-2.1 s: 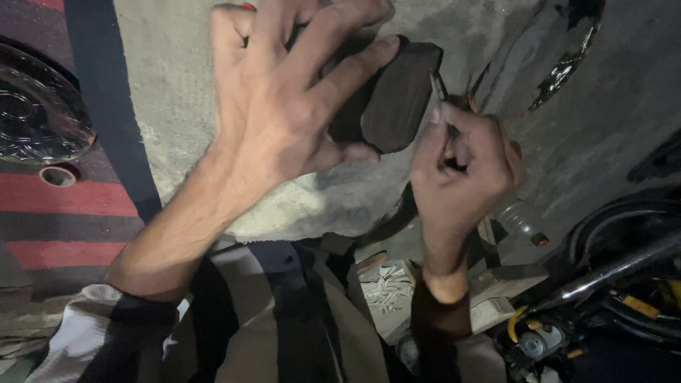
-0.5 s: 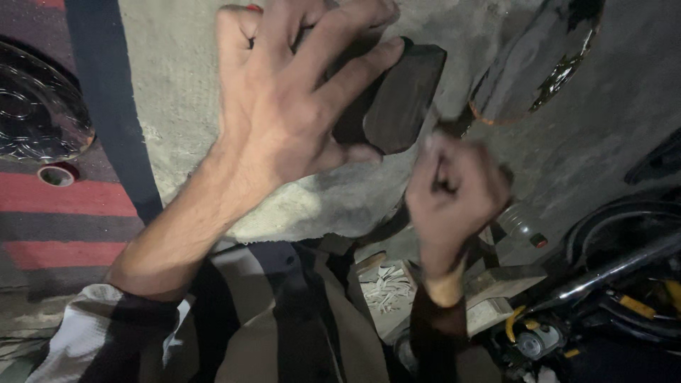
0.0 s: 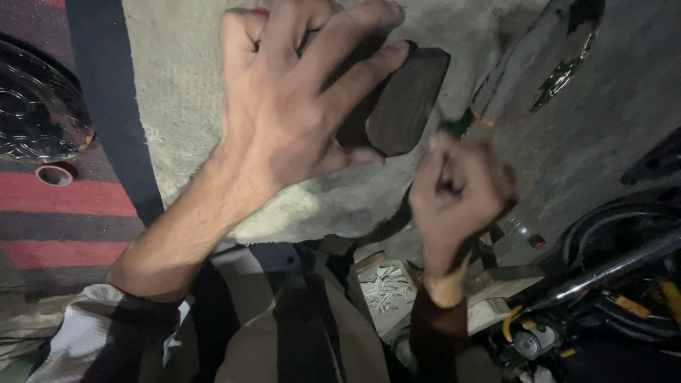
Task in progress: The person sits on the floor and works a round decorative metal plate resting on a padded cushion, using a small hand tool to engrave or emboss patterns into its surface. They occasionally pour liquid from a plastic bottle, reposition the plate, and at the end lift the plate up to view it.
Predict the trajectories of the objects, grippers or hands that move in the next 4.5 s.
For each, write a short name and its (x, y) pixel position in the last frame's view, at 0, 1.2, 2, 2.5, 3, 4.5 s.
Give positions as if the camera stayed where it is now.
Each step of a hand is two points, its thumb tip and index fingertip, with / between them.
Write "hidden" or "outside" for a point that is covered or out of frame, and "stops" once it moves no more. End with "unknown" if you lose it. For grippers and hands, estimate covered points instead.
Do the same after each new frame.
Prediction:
dark sharpening stone: (408, 101) (403, 98) (388, 86) stops
small pointed metal tool: (439, 126) (425, 160) (428, 153) (440, 298) (421, 315) (407, 175)
wooden-handled engraving tool with red end: (260, 12) hidden (98, 59) (416, 299) (395, 332) hidden
left hand: (358, 162)/(387, 53) (353, 170)/(370, 55) (234, 148)/(175, 90) (426, 310)/(447, 290) (417, 350)/(429, 336) (381, 168)/(382, 114)
right hand: (433, 141)/(439, 143) (429, 165)/(436, 164) (431, 163)/(437, 165) (421, 303)/(425, 284) (404, 319)/(397, 280) (405, 187)/(411, 183)

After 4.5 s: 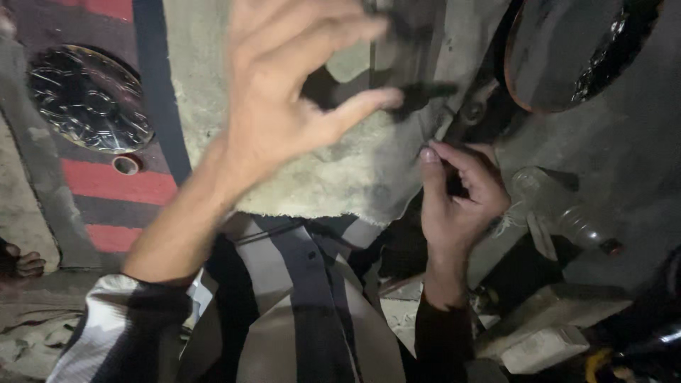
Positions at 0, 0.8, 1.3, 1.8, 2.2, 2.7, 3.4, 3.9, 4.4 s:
dark sharpening stone: (404, 48) (418, 60) stops
small pointed metal tool: (428, 140) (433, 122) (436, 120) (438, 108) (436, 113) (442, 106) (444, 80) (442, 88) (437, 104)
left hand: (384, 110)/(374, 38) (360, 125)/(373, 1) (362, 124)/outside (361, 125)/(377, 0) (359, 120)/outside (357, 119)/outside (359, 120)/outside (355, 115)/outside (364, 116)/outside
right hand: (427, 154)/(434, 149) (433, 126)/(443, 119) (436, 129)/(443, 122) (442, 117)/(447, 110) (439, 118)/(444, 111) (442, 114)/(448, 107) (445, 102)/(450, 99) (445, 104)/(450, 101) (440, 114)/(445, 107)

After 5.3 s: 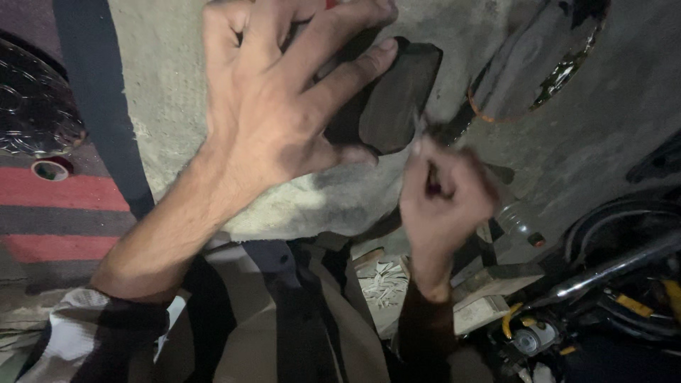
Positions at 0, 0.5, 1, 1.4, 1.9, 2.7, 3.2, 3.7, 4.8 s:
dark sharpening stone: (400, 97) (401, 98) (401, 97) (401, 98) (401, 97) (402, 96) (401, 96) (400, 96) (372, 87)
small pointed metal tool: (418, 130) (415, 142) (418, 146) (426, 120) (432, 110) (420, 134) (421, 136) (410, 160) (418, 153)
left hand: (347, 165)/(373, 55) (341, 164)/(373, 53) (347, 168)/(376, 50) (349, 166)/(376, 50) (349, 167)/(376, 50) (353, 165)/(375, 50) (353, 165)/(374, 52) (344, 159)/(370, 56) (358, 183)/(366, 96)
right hand: (418, 148)/(423, 147) (419, 154)/(422, 153) (418, 155)/(425, 148) (425, 144)/(429, 144) (427, 136)/(434, 133) (420, 146)/(424, 148) (420, 147)/(425, 147) (408, 177)/(416, 172) (417, 154)/(423, 150)

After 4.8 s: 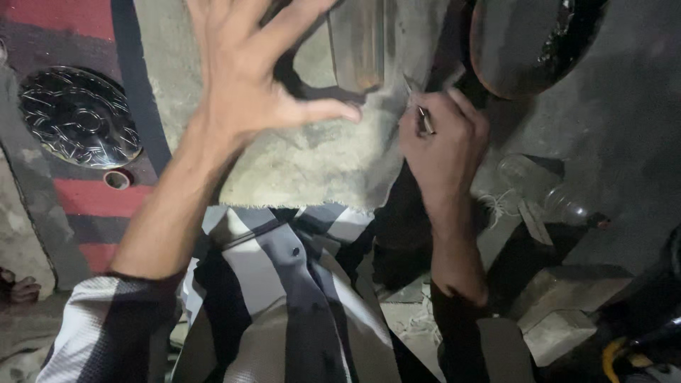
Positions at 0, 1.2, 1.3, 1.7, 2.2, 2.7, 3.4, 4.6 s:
dark sharpening stone: (358, 43) (358, 43) (358, 43) (358, 43) (356, 49) (459, 129) (586, 283) hidden
small pointed metal tool: (415, 101) (391, 262) (391, 262) (385, 263) hidden hidden hidden hidden
wooden-handled engraving tool with red end: hidden (350, 266) (350, 266) (345, 254) (210, 205) (177, 187) (89, 123) hidden
beige canvas cloth: (293, 106) (293, 106) (293, 106) (293, 106) (293, 106) (293, 106) (293, 106) (310, 32)
left hand: (341, 115)/(322, 5) (374, 292)/(383, 266) (374, 292)/(383, 266) (363, 280)/(364, 254) (157, 184)/(151, 195) (101, 170)/(102, 185) outside outside
right hand: (414, 104)/(418, 96) (377, 269)/(393, 243) (375, 264)/(392, 244) (365, 258)/(384, 245) (309, 66)/(389, 18) (434, 154)/(490, 133) (565, 285)/(601, 293) outside

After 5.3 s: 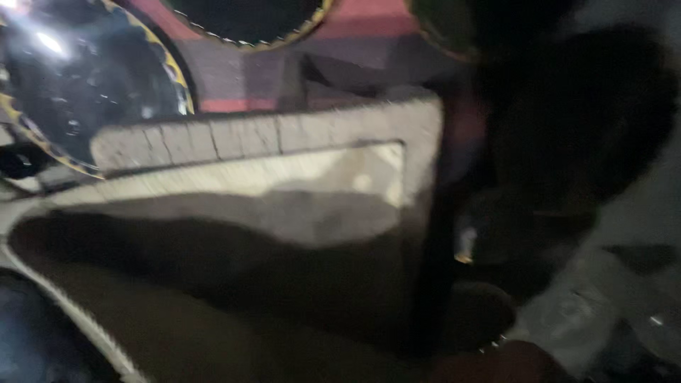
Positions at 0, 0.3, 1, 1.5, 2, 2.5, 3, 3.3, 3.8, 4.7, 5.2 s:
wooden-handled engraving tool with red end: hidden hidden hidden (280, 376) outside hidden hidden hidden hidden hidden hidden
beige canvas cloth: (245, 261) (241, 272) (263, 277) (305, 242) (301, 263) stops
large black plate with yellow scalloped rim: (580, 122) (580, 122) (580, 122) (580, 122) (580, 122) (580, 122) (580, 122) (592, 110) (591, 113) outside (372, 193)
left hand: (303, 371)/(295, 322) outside/(267, 353) outside/(240, 378) outside outside (118, 365)/(111, 347) (228, 339)/(240, 323) (236, 339)/(240, 322) (246, 342)/(246, 330) (228, 340)/(235, 337) (222, 371)/(219, 364)
right hand: (474, 337)/(472, 296) (471, 306)/(472, 268) (493, 294)/(492, 255) (530, 197)/(531, 163) (570, 311)/(618, 299) (462, 286)/(485, 271) (566, 261)/(583, 247) (603, 217)/(591, 202) (606, 205)/(605, 192) outside (487, 314)/(489, 297)

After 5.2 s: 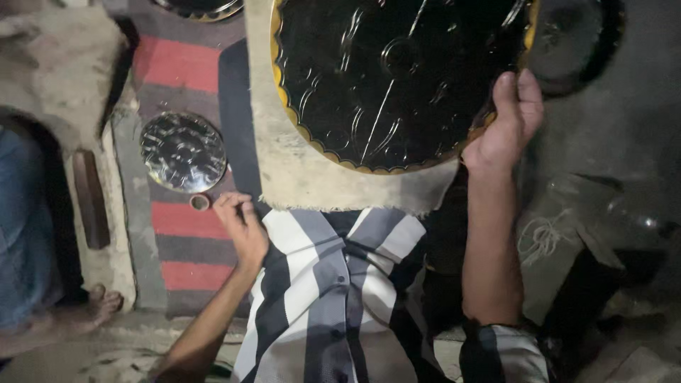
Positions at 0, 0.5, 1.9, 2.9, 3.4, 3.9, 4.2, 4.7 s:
small pointed metal tool: hidden hidden hidden (382, 153) (392, 180) (388, 158) (390, 175) (389, 178)
large black plate with yellow scalloped rim: (402, 59) (384, 66) (381, 73) (383, 106) stops
left hand: (245, 199)/(244, 193) (258, 200)/(240, 184) (292, 149)/(266, 126) (332, 178)/(306, 152) stops
right hand: (505, 79)/(508, 65) (442, 73)/(497, 18) (506, 63)/(509, 50) (393, 150)/(373, 131) (395, 179)/(387, 155) (393, 164)/(387, 134) (398, 175)/(384, 155) (391, 175)/(389, 168)

